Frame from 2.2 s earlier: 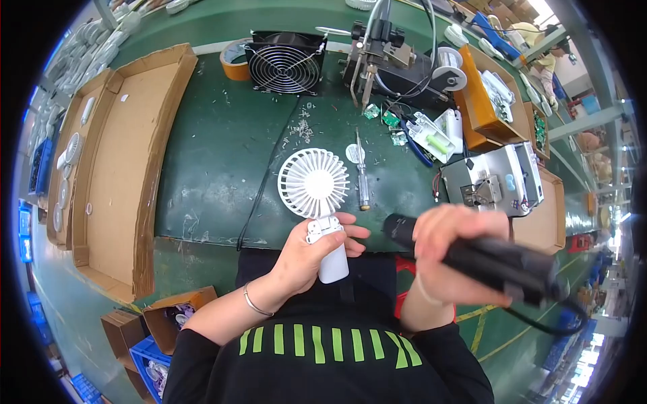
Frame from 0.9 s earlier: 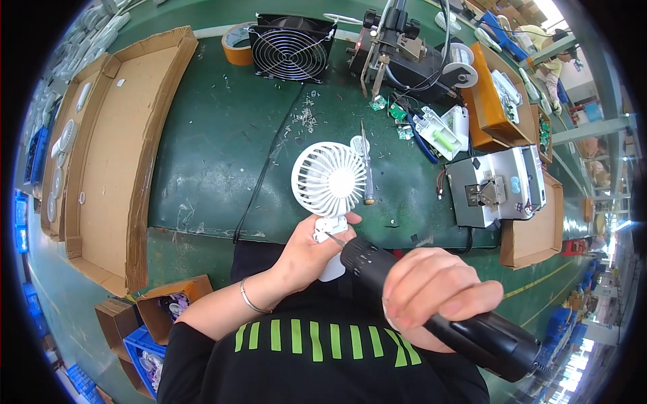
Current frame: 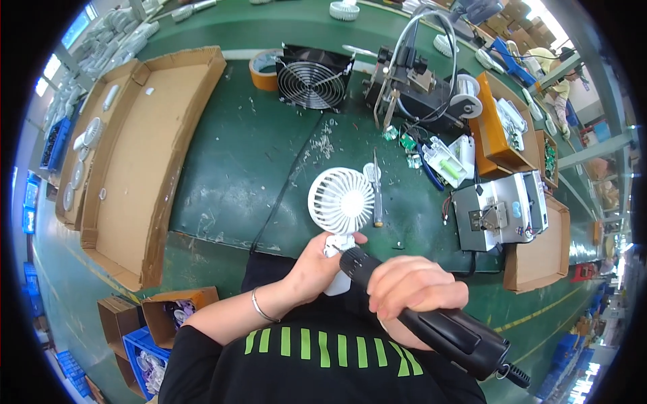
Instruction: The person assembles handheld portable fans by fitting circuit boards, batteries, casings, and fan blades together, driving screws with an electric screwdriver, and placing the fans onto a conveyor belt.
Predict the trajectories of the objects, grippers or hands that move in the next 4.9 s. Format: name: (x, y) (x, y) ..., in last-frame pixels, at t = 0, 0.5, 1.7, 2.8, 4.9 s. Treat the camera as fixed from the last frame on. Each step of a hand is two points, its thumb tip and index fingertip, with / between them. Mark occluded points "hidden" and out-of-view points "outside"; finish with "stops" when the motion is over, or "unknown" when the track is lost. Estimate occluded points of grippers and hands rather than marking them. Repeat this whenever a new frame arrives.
black electric screwdriver: (425, 313) (475, 308) (476, 300) (467, 263) (459, 259)
white handheld fan: (341, 222) (265, 142) (203, 24) stops
white handheld fan: (89, 135) (89, 135) (94, 210) (176, 125) (176, 125)
white handheld fan: hidden hidden hidden (119, 326) (327, 194)
left hand: (356, 248)/(362, 241) (267, 150)/(271, 160) (96, 221)/(93, 229) (116, 323)/(105, 324) (334, 236)/(337, 209)
right hand: (436, 337)/(415, 302) (504, 329)/(474, 284) (502, 321)/(471, 283) (506, 262)/(455, 254) (487, 292)/(448, 229)

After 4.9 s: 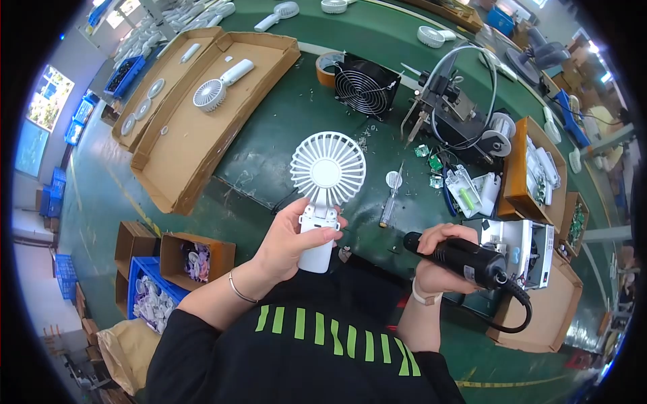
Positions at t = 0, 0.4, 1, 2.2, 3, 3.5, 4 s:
black electric screwdriver: (457, 258) (441, 234) (472, 244) (411, 207) stops
white handheld fan: (325, 194) (304, 198) (324, 208) (315, 231) (321, 221) (322, 228) (332, 233)
white fan handle cover: hidden hidden (330, 254) hidden (376, 187) stops
small green circuit board: hidden hidden hidden hidden (329, 233) (353, 234) (362, 249)
left hand: (332, 235)/(335, 208) (328, 238)/(333, 206) (334, 251)/(342, 215) (331, 237)/(331, 224) (322, 220)/(329, 218) (319, 221)/(329, 222) (333, 236)/(336, 227)
right hand: (486, 290)/(446, 228) (473, 263)/(426, 207) (461, 233)/(470, 219) (329, 254)/(341, 235) (349, 236)/(346, 227) (360, 236)/(356, 226) (367, 240)/(361, 234)

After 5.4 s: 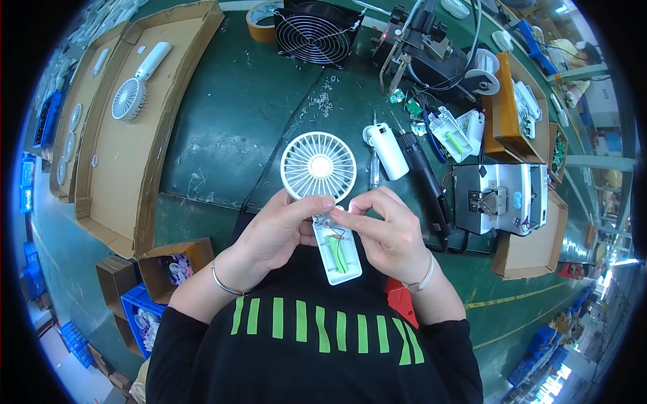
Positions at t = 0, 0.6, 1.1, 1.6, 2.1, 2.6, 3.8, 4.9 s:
black electric screwdriver: (426, 182) (426, 182) (426, 182) (426, 182) (426, 182) (426, 182) (485, 223) (534, 225)
white handheld fan: (326, 200) (328, 187) (315, 187) (281, 151) (279, 151) (285, 158) (325, 190) (321, 200)
white fan handle cover: (387, 150) (387, 150) (387, 150) (382, 153) (314, 187) (304, 191) (326, 240) hidden
small green circuit board: (330, 215) (330, 201) hidden hidden hidden hidden hidden hidden
left hand: (329, 198)/(335, 194) (326, 195)/(349, 202) (322, 207)/(335, 189) (294, 167)/(307, 146) (281, 165)/(298, 145) (308, 176)/(305, 152) (330, 236)/(354, 203) (350, 227)/(351, 214)
right hand: (357, 223)/(339, 215) (352, 220)/(337, 210) (339, 211)/(356, 191) (381, 176)/(390, 156) (319, 219)/(334, 186) (317, 224)/(323, 192) (555, 252)/(508, 182) (565, 266)/(537, 203)

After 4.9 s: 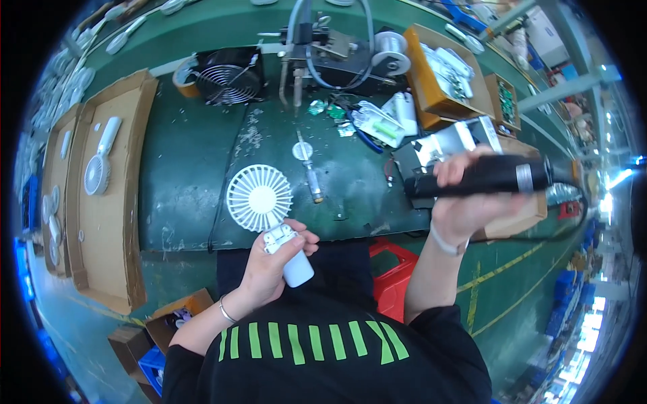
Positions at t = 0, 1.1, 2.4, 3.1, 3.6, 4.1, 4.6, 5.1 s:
black electric screwdriver: (480, 177) (361, 312) (406, 274) (373, 291) (384, 305) (407, 210) (412, 186) (408, 177)
white handheld fan: (270, 221) (272, 234) (292, 219) (299, 226) (283, 233) (124, 64) outside outside
left hand: (301, 238)/(302, 227) (312, 258)/(309, 239) (312, 234)/(318, 234) (312, 248)/(321, 244) (306, 251)/(310, 247) (154, 81)/(157, 91) (234, 5)/(231, 14) (243, 3)/(221, 6)
right hand: (535, 206)/(476, 154) (358, 343)/(371, 338) (446, 298)/(421, 250) (420, 315)/(380, 285) (451, 340)/(388, 293) (443, 249)/(396, 191) (457, 221)/(408, 181) (450, 220)/(412, 180)

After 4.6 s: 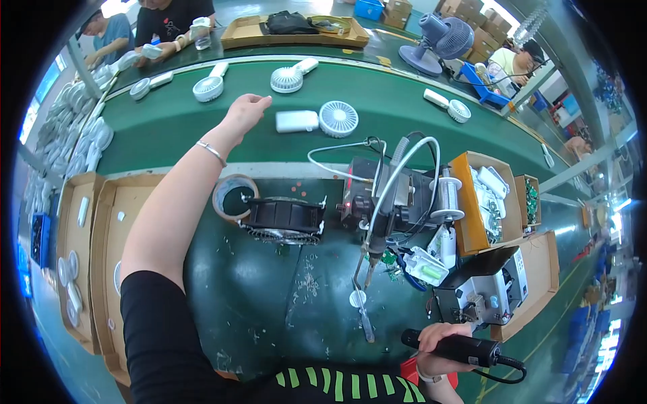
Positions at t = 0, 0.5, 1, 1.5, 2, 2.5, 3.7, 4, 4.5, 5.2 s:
black electric screwdriver: (453, 347) (452, 343) (452, 347) (447, 366) (448, 372) (454, 359) (412, 316) stops
white handheld fan: (292, 76) (280, 77) (238, 63) (219, 323) (305, 360) (298, 356) (338, 353) (326, 351) (318, 350) (324, 353)
white fan handle cover: hidden hidden hidden hidden hidden hidden (355, 358) (336, 357) (360, 340) (375, 310)
left hand: (270, 98)/(265, 104) (274, 84)/(250, 82) (225, 57)/(193, 53) (217, 310)/(179, 282) (284, 366)/(313, 358) (323, 362)/(321, 338) (320, 358)/(335, 331) (319, 350)/(320, 332) (313, 342)/(314, 326) (318, 340)/(323, 335)
right hand: (481, 366)/(448, 333) (476, 371)/(452, 333) (474, 365)/(444, 335) (463, 375)/(439, 345) (443, 376)/(434, 348) (485, 367)/(448, 325) (360, 356)/(370, 337) (328, 361)/(341, 343) (349, 344)/(362, 318) (351, 352)/(346, 350)

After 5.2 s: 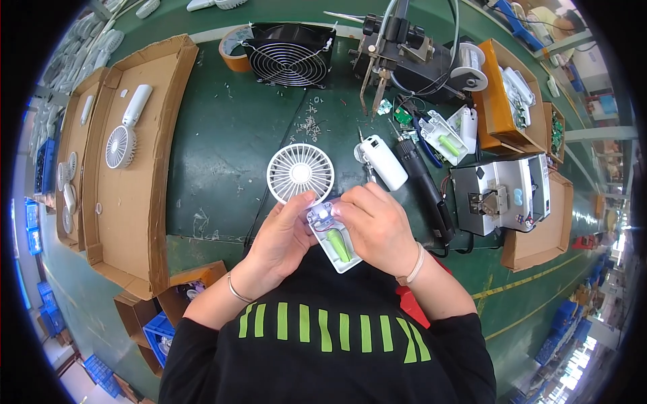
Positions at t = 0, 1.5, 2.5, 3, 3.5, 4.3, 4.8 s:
black electric screwdriver: (425, 188) (425, 188) (425, 188) (490, 240) (558, 243) (456, 299) (423, 318)
white handheld fan: (313, 200) (283, 167) (307, 182) (315, 199) (313, 205) (319, 205) (316, 215)
white fan handle cover: (383, 163) (319, 197) (330, 224) (319, 248) hidden hidden hidden
left hand: (310, 193)/(318, 191) (286, 178)/(300, 161) (330, 211)/(334, 175) (326, 244)/(345, 203) (337, 227)/(344, 218) (353, 227)/(357, 218) (351, 242)/(355, 226)
right hand: (349, 218)/(342, 211) (330, 227)/(340, 199) (460, 225)/(433, 212) (555, 268)/(513, 210) (580, 290)/(558, 208) (455, 311)/(461, 284) (415, 351)/(403, 322)

